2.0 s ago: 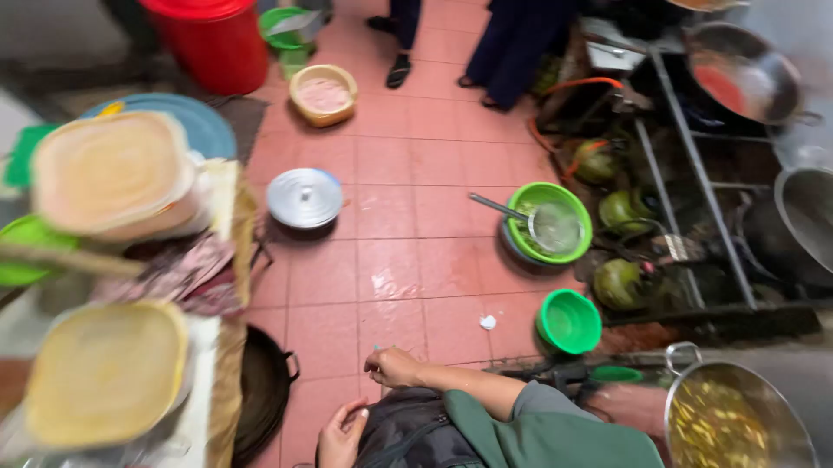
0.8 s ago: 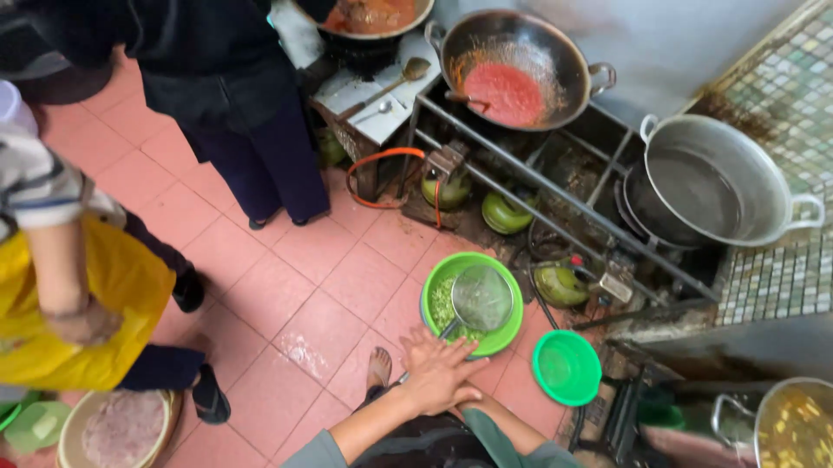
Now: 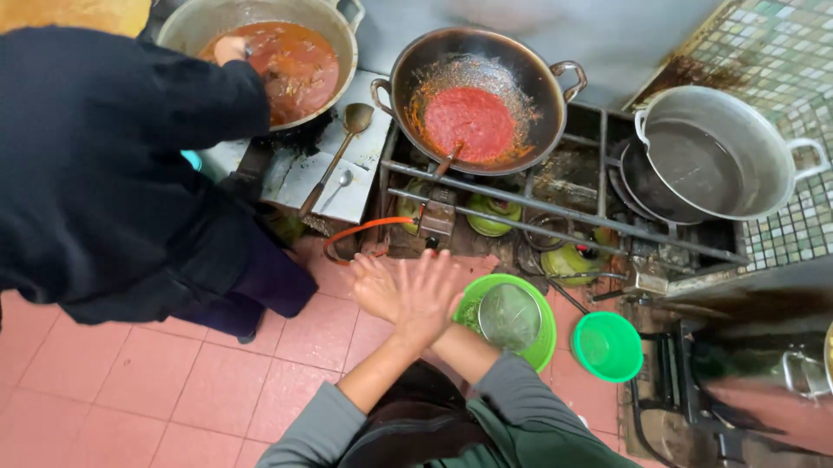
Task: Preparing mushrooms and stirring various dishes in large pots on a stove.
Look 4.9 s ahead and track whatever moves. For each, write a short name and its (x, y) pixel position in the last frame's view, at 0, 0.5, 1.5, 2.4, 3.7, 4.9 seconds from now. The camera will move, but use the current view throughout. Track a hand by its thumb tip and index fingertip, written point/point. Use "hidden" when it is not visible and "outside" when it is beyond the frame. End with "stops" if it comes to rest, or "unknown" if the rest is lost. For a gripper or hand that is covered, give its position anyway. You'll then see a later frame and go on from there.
metal spatula with reddish-brown wooden handle: (446, 161) (465, 145) (478, 121) (518, 112) (480, 103) (481, 112)
left hand: (462, 295)/(455, 262) (400, 261)/(403, 234) (348, 254)/(345, 246) (339, 259)/(334, 255) (305, 37)/(301, 47) (328, 251)/(322, 246)
right hand: (351, 289)/(346, 276) (460, 173)/(460, 167) (501, 136)/(495, 123) (554, 113)/(558, 119) (507, 111)/(504, 106) (491, 142)/(492, 124)

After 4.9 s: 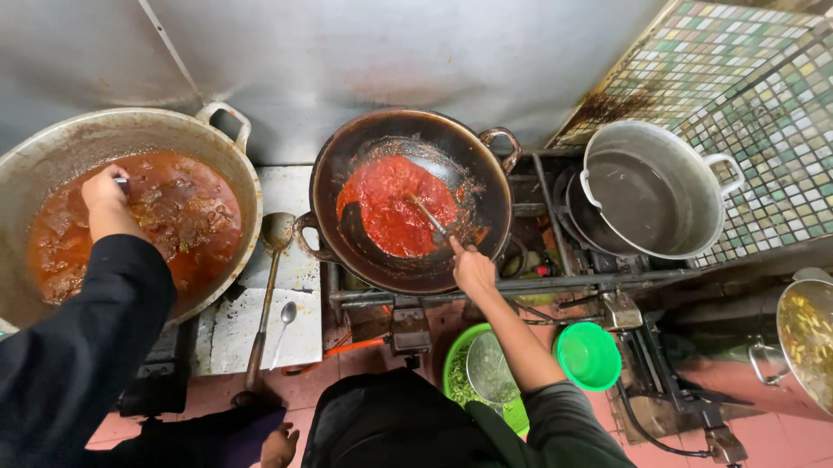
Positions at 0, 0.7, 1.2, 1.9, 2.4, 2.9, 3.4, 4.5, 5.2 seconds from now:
metal spatula with reddish-brown wooden handle: (431, 218) (456, 206) (459, 226) (451, 241) (393, 284) hidden hidden hidden hidden
left hand: (303, 425)/(293, 416) (308, 433)/(299, 424) (314, 431)/(304, 421) (309, 439)/(305, 426) outside outside outside outside outside
right hand: (456, 260)/(452, 238) (485, 248)/(477, 228) (478, 253)/(479, 241) (466, 264)/(471, 264) (415, 298)/(413, 273) outside outside outside outside

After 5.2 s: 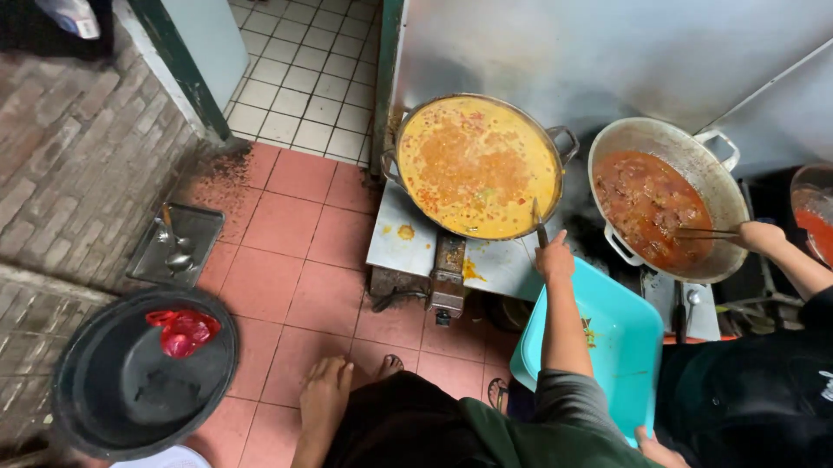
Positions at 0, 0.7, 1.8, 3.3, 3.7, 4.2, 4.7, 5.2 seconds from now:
long metal spatula with dark wooden handle: (539, 224) (538, 178) (507, 203) (548, 111) (535, 90) (524, 106) (555, 177) (524, 200)
left hand: (349, 365)/(342, 363) (326, 253)/(322, 251) (351, 264)/(348, 264) (363, 274)/(358, 272) (376, 268)/(371, 269) (368, 275)/(366, 270) (342, 271)/(338, 273) (333, 274)/(329, 276)
right hand: (540, 245)/(567, 227) (557, 227)/(566, 214) (514, 225)/(519, 223) (595, 131)/(591, 122) (564, 82)/(557, 83) (586, 92)/(574, 91) (583, 155)/(589, 158) (547, 215)/(553, 218)

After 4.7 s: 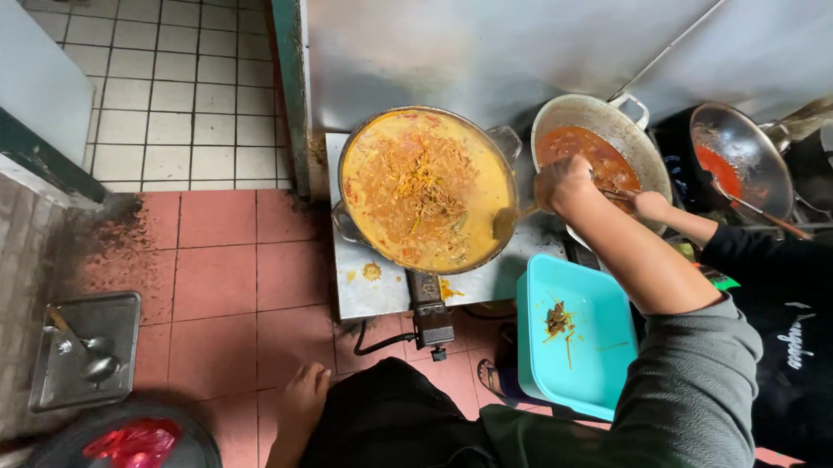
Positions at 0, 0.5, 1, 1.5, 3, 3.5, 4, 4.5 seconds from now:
long metal spatula with dark wooden handle: (523, 213) (485, 223) (472, 219) (474, 200) (472, 116) (439, 111) (419, 139) (457, 176)
left hand: (326, 371)/(320, 372) (317, 377)/(311, 378) (320, 377)/(314, 378) (320, 374)/(314, 376) (383, 348)/(376, 353) (390, 348)/(383, 352) (395, 356)/(387, 360) (398, 365)/(390, 367)
right hand: (548, 188)/(552, 188) (513, 236)/(518, 235) (486, 239)/(490, 228) (534, 249)/(524, 221) (524, 142)/(517, 125) (495, 110)/(479, 100) (484, 122)/(460, 118) (517, 174)/(498, 159)

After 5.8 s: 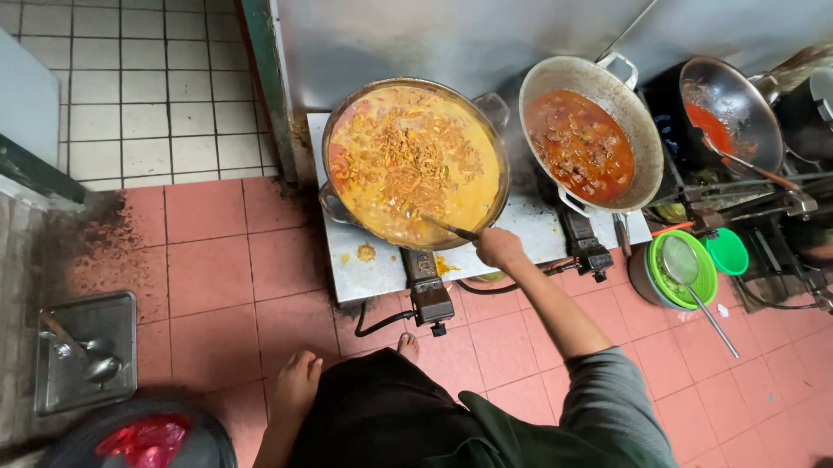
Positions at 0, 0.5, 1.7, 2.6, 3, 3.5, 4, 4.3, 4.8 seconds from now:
long metal spatula with dark wooden handle: (450, 229) (452, 224) (470, 216) (478, 143) (521, 188) (471, 228) (468, 197) (487, 150) (497, 165)
left hand: (318, 359)/(313, 358) (331, 358)/(325, 357) (355, 341)/(349, 346) (351, 347)/(346, 352) (354, 348)/(347, 351) (355, 347)/(348, 348) (354, 351)/(348, 350) stops
right hand: (475, 244)/(485, 246) (474, 245)/(473, 235) (487, 231)/(490, 226) (534, 182)/(526, 164) (550, 206)/(552, 210) (496, 242)/(491, 236) (512, 229)/(510, 216) (545, 193)/(536, 174) (524, 190)/(521, 176)

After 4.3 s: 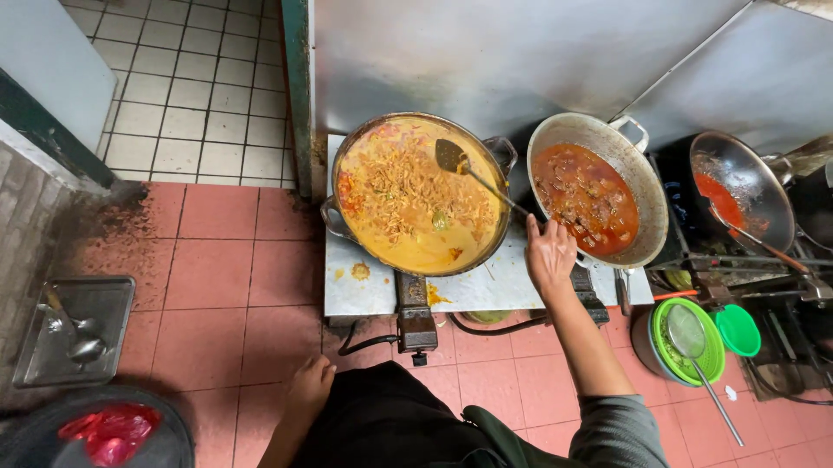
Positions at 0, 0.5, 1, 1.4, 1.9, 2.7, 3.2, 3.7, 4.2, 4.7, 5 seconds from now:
long metal spatula with dark wooden handle: (489, 187) (501, 205) (484, 215) (468, 195) (414, 214) (424, 230) (435, 248) (435, 248) hidden hidden hidden
left hand: (333, 366)/(326, 367) (333, 367)/(327, 370) (332, 364)/(325, 367) (322, 362)/(316, 366) (296, 370)/(288, 373) (288, 394)/(281, 390) outside outside outside outside outside
right hand: (539, 234)/(532, 215) (523, 232)/(522, 218) (502, 234)/(503, 222) (515, 238)/(503, 218) (459, 255)/(452, 235) (457, 303)/(458, 269) outside outside outside outside outside

